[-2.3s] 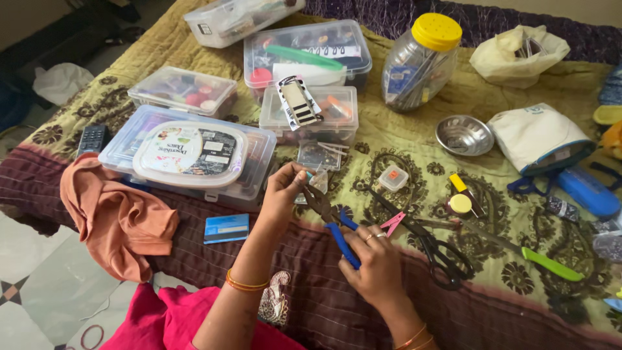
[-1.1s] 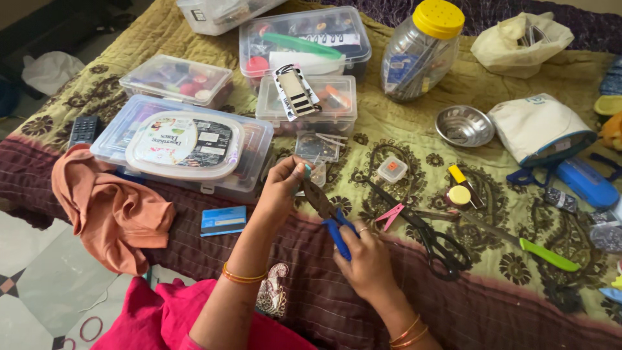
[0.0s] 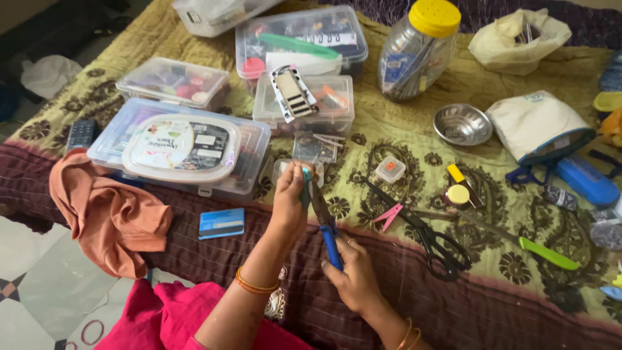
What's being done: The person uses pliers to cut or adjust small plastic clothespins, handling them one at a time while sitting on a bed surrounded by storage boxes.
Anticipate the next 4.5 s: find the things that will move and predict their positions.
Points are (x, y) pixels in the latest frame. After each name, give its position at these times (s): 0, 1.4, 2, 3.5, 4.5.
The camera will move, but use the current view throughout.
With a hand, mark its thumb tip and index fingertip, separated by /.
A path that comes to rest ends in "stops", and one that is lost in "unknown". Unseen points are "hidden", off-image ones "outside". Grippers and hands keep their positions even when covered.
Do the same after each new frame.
blue-handled pliers: (326, 224) (325, 227) (356, 212) (364, 245) (364, 245)
teal plastic clothespin: (306, 181) (309, 178) (307, 178) (358, 202) (359, 200)
left hand: (298, 167)/(308, 172) (300, 166)/(310, 169) (292, 160)/(301, 165) (373, 209)/(367, 209) (369, 210)/(364, 211)
right hand: (323, 263)/(329, 249) (337, 267)/(343, 239) (350, 246)/(359, 229) (368, 223)/(370, 218) (370, 215)/(374, 215)

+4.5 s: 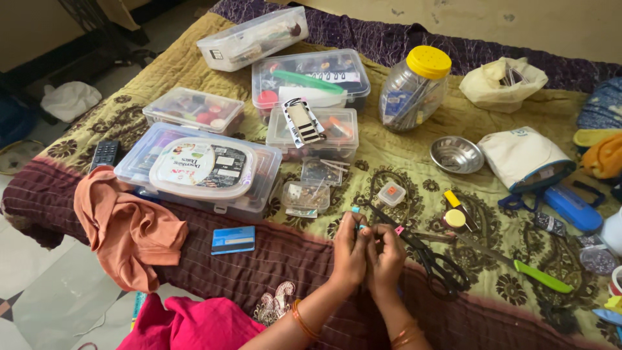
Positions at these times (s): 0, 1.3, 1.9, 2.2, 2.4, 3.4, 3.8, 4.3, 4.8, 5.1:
blue-handled pliers: (368, 240) (368, 240) (368, 240) (368, 240) (368, 240) (368, 240) (355, 233) (357, 234) (384, 225) (358, 238)
teal plastic clothespin: (358, 217) (365, 229) (364, 228) (369, 230) (369, 234) (345, 213) (320, 197) (326, 201) (312, 194) (310, 194)
left hand: (367, 226)/(362, 227) (366, 229)/(366, 223) (356, 222)/(369, 221) (361, 223)/(366, 230) (370, 233)/(376, 228) (341, 214)/(343, 207) (314, 194)/(317, 189) (316, 195)/(315, 190) (303, 186)/(300, 180) (301, 186)/(298, 181)
right hand: (368, 231)/(371, 232) (373, 231)/(374, 230) (380, 230)/(379, 228) (382, 229)/(379, 228) (385, 230)/(383, 228) (381, 222)/(381, 223) (347, 260)/(365, 250) (349, 259)/(362, 252) (402, 239)/(383, 224) (380, 241)/(363, 237)

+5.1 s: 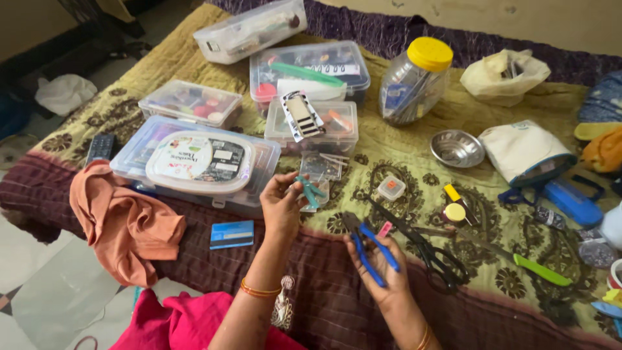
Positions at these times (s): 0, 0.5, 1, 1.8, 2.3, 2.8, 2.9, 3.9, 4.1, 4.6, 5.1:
blue-handled pliers: (360, 236) (346, 220) (332, 220) (333, 224) (336, 225) (345, 221) (345, 222) (339, 227) (343, 226) (353, 227) (360, 222)
teal plastic clothespin: (309, 190) (308, 192) (299, 195) (299, 196) (299, 197) (305, 196) (304, 197) (316, 194) (311, 192) (303, 197) (302, 195)
left hand: (300, 182)/(296, 176) (301, 184)/(302, 174) (298, 186)/(299, 176) (303, 190)/(305, 174) (299, 186)/(305, 183) (303, 185)/(308, 182) (305, 187)/(309, 183) (310, 191)/(318, 188) (306, 194)/(315, 190) (298, 186)/(304, 183) (290, 183)/(299, 178)
right hand: (380, 237)/(363, 233) (350, 264)/(344, 242) (347, 266)/(344, 244) (336, 256)/(341, 239) (337, 257)/(342, 240) (340, 253)/(346, 236) (341, 255)/(347, 239) (332, 264)/(338, 251) (334, 263)/(339, 251) (347, 266)/(353, 245) (356, 259)/(362, 243)

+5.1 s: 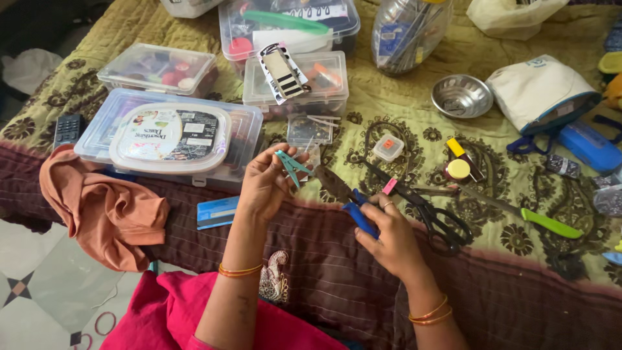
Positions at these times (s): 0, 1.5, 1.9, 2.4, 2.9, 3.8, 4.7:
blue-handled pliers: (349, 199) (333, 203) (337, 204) (334, 201) (338, 203) (344, 203) (345, 202)
teal plastic clothespin: (292, 166) (297, 184) (303, 177) (311, 168) (299, 175) (310, 166) (312, 166)
left hand: (276, 154)/(287, 148) (302, 159)/(305, 155) (307, 163)/(309, 157) (306, 161)/(313, 160) (293, 155)/(312, 151) (305, 163)/(319, 161) (308, 158)/(321, 158)
right hand: (355, 231)/(361, 213) (334, 223)/(345, 212) (347, 239)/(348, 210) (347, 234)/(347, 209) (351, 233)/(350, 209) (360, 230)/(355, 207) (361, 231)/(358, 206)

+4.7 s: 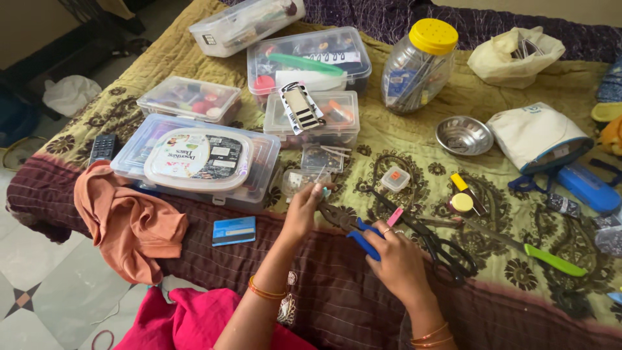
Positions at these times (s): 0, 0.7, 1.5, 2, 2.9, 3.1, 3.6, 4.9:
teal plastic clothespin: (324, 192) (324, 198) (329, 189) (323, 190) (327, 186) (326, 187) hidden (312, 199)
left hand: (320, 185)/(332, 186) (321, 190)/(328, 183) (328, 189)/(334, 191) (326, 188)/(333, 194) (324, 187)/(333, 184) (323, 190)/(330, 191) (319, 187)/(326, 195) (313, 182)/(320, 181)

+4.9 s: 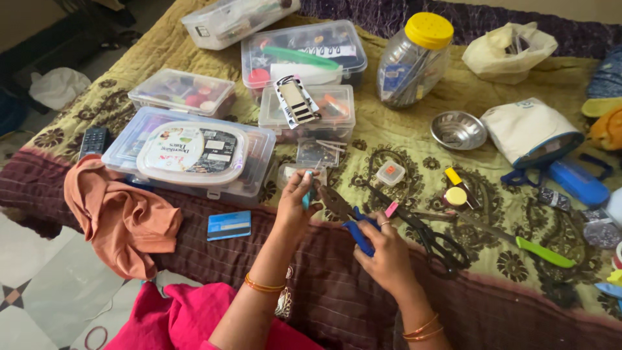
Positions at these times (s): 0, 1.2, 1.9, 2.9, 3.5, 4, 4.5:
blue-handled pliers: (350, 218) (348, 220) (353, 222) (357, 220) (364, 245) stops
teal plastic clothespin: (307, 192) (317, 179) (321, 180) (308, 177) (360, 207) (352, 208) (351, 211)
left hand: (308, 176)/(315, 175) (319, 179)/(321, 187) (323, 184)/(335, 189) (317, 180)/(317, 195) (363, 213)/(368, 218) (364, 212)/(358, 219) (360, 212)/(356, 214)
right hand: (356, 248)/(359, 223) (355, 247)/(361, 230) (362, 249)/(367, 232) (361, 245)/(369, 231) (363, 224)/(369, 208) (365, 226)/(367, 219) (370, 230)/(367, 217)

